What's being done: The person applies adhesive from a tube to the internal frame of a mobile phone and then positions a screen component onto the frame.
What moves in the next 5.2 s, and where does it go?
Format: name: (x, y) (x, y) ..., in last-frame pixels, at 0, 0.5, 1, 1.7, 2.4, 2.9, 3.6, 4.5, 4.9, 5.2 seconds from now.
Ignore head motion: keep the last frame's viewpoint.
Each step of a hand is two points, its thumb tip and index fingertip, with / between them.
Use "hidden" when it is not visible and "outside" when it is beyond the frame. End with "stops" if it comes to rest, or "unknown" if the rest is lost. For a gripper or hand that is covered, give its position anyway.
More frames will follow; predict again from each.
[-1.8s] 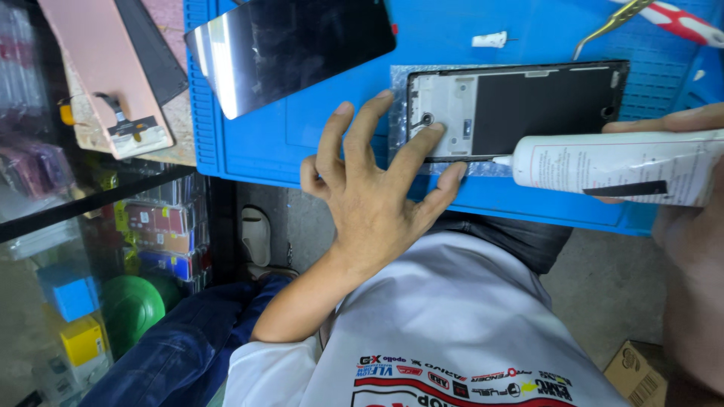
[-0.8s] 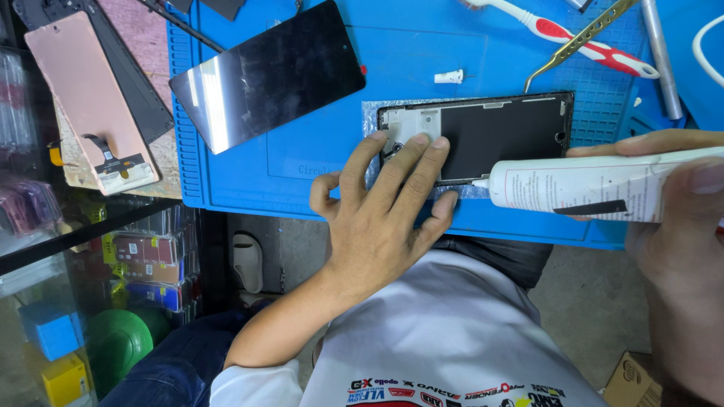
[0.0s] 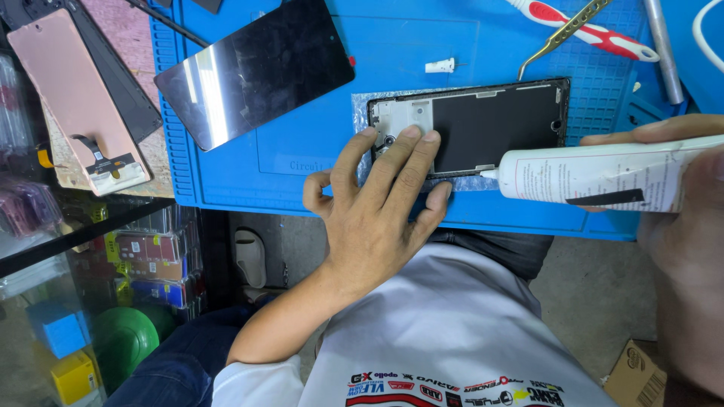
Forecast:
white adhesive tube: (611, 176) (617, 177) (622, 176) (630, 174) (649, 171) (657, 171) (672, 170) (688, 171) stops
right hand: (701, 159)/(640, 137) (701, 156)/(634, 133) (707, 158)/(644, 132) (723, 158)/(662, 131) outside/(682, 128) outside/(690, 124) outside/(717, 130) outside outside outside

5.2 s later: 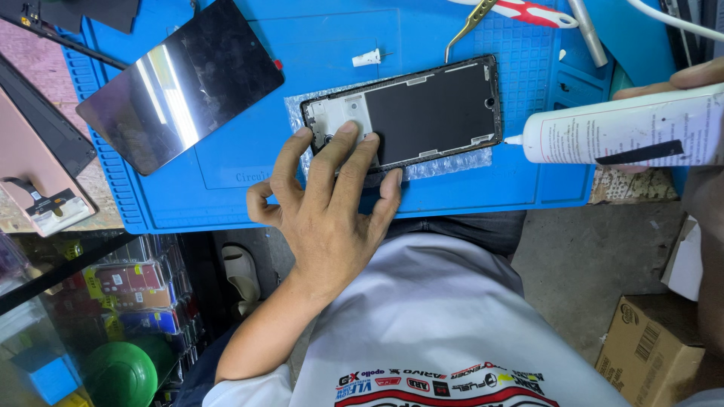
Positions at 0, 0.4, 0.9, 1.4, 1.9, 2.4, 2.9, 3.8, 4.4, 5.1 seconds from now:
white adhesive tube: (631, 130) (632, 129) (633, 121) (632, 122) (630, 118) (630, 114) (628, 106) (628, 102) (679, 25) outside
black and silver phone frame: (402, 115) (402, 114) (403, 115) (404, 115) (404, 114) (403, 115) (402, 114) (398, 121) (401, 118) (395, 184)
left hand: (399, 173)/(367, 140) (398, 172)/(368, 139) (398, 173)/(369, 140) (397, 173)/(367, 140) (397, 172)/(368, 139) (398, 172)/(368, 139) (395, 172)/(366, 138) (394, 177)/(362, 143) (394, 175)/(362, 140) (466, 344)/(454, 303)
right hand: (720, 120)/(668, 80) (712, 108)/(666, 73) (710, 105)/(665, 71) (680, 101)/(657, 84) (701, 101)/(664, 60) (671, 90)/(642, 85) (689, 86)/(658, 81) outside/(672, 61) (702, 104)/(662, 69) outside

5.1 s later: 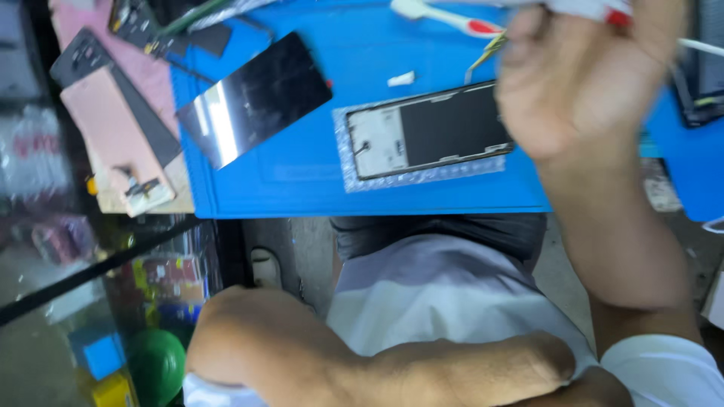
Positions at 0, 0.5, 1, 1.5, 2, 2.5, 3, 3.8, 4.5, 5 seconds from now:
white adhesive tube: (577, 7) outside outside outside outside outside outside hidden hidden hidden
black and silver phone frame: (436, 132) (436, 132) (436, 132) (436, 132) (436, 132) (436, 132) (436, 132) (436, 132) (436, 132) (431, 159)
black phone screen with gold back and flex cable: (255, 99) (255, 99) (255, 99) (255, 99) (255, 99) (255, 99) (255, 99) (315, 70) (214, 152) (243, 156)
small white tube cap: (400, 79) (394, 56) (385, 28) outside outside outside outside hidden hidden hidden
left hand: (475, 301)/(466, 262) (416, 143)/(419, 121) (385, 25)/(390, 8) outside outside outside outside (315, 116)/(304, 14) (238, 189)/(120, 130) (253, 192)/(105, 167)
right hand: (642, 1)/(573, 36) outside outside outside outside outside outside (629, 40)/(636, 18) (507, 183)/(535, 52) (528, 189)/(535, 86)

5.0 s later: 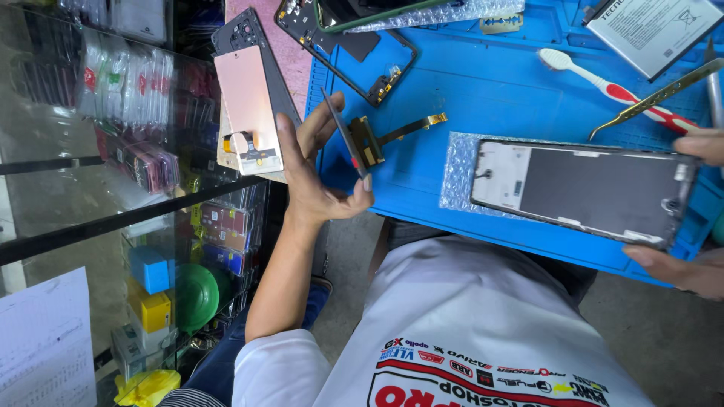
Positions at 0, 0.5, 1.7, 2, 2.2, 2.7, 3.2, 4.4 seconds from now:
black and silver phone frame: (577, 191) (619, 189) (682, 60) (632, 66) (639, 74) (653, 71) stops
black phone screen with gold back and flex cable: (345, 136) (270, 115) (481, 177) (494, 180) (471, 178) (459, 197) (461, 199) (466, 202)
left hand: (370, 173)/(278, 119) (302, 159)/(282, 94) (474, 216)/(451, 128) (476, 214)/(448, 129) (478, 211)/(432, 123) (484, 214)/(424, 136) (491, 231)/(430, 138) (486, 226)/(442, 143)
right hand: (622, 241)/(674, 148) (632, 234)/(687, 118) outside (662, 133)/(649, 135) (665, 136)/(656, 154) (510, 200)/(510, 180) (526, 207)/(513, 189) (513, 210)/(509, 192)

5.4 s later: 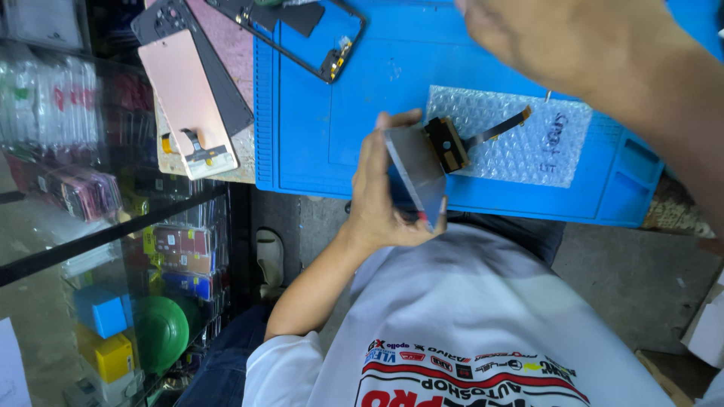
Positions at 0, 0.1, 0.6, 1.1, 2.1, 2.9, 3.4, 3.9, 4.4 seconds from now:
black and silver phone frame: outside outside outside (626, 14) (595, 127) (591, 132) (585, 136) (591, 130) (588, 127)
black phone screen with gold back and flex cable: (416, 173) (397, 167) (310, 120) (306, 114) (395, 102) (463, 100) (397, 75) (330, 64) (350, 77)
left hand: (445, 194)/(375, 117) (432, 190)/(356, 115) (278, 148)/(326, 87) (264, 151)/(310, 80) (444, 170)/(391, 61) (464, 153)/(441, 53) (495, 154)/(468, 81) (484, 146)/(434, 46) (432, 136)/(410, 82)

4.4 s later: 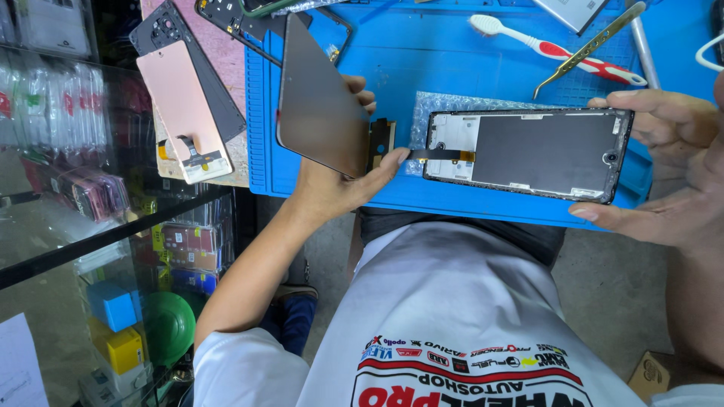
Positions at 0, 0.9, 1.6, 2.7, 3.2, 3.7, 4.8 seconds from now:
black and silver phone frame: (525, 153) (517, 153) (508, 158) (510, 161) (526, 168) (517, 166) (549, 107)
black phone screen with gold back and flex cable: (322, 102) (361, 105) (401, 147) (385, 122) (465, 141) (429, 113) (483, 79)
left hand: (403, 154)/(378, 105) (412, 157)/(354, 61) (421, 172)/(375, 111) (443, 202)/(400, 102) (465, 213)/(435, 95) (436, 213)/(407, 78) (480, 168)/(449, 40)
right hand: (571, 199)/(707, 87) (557, 205)/(699, 92) (524, 223)/(603, 83) (458, 192)/(475, 116) (462, 204)/(490, 106) (463, 208)/(503, 83) (502, 168)/(513, 124)

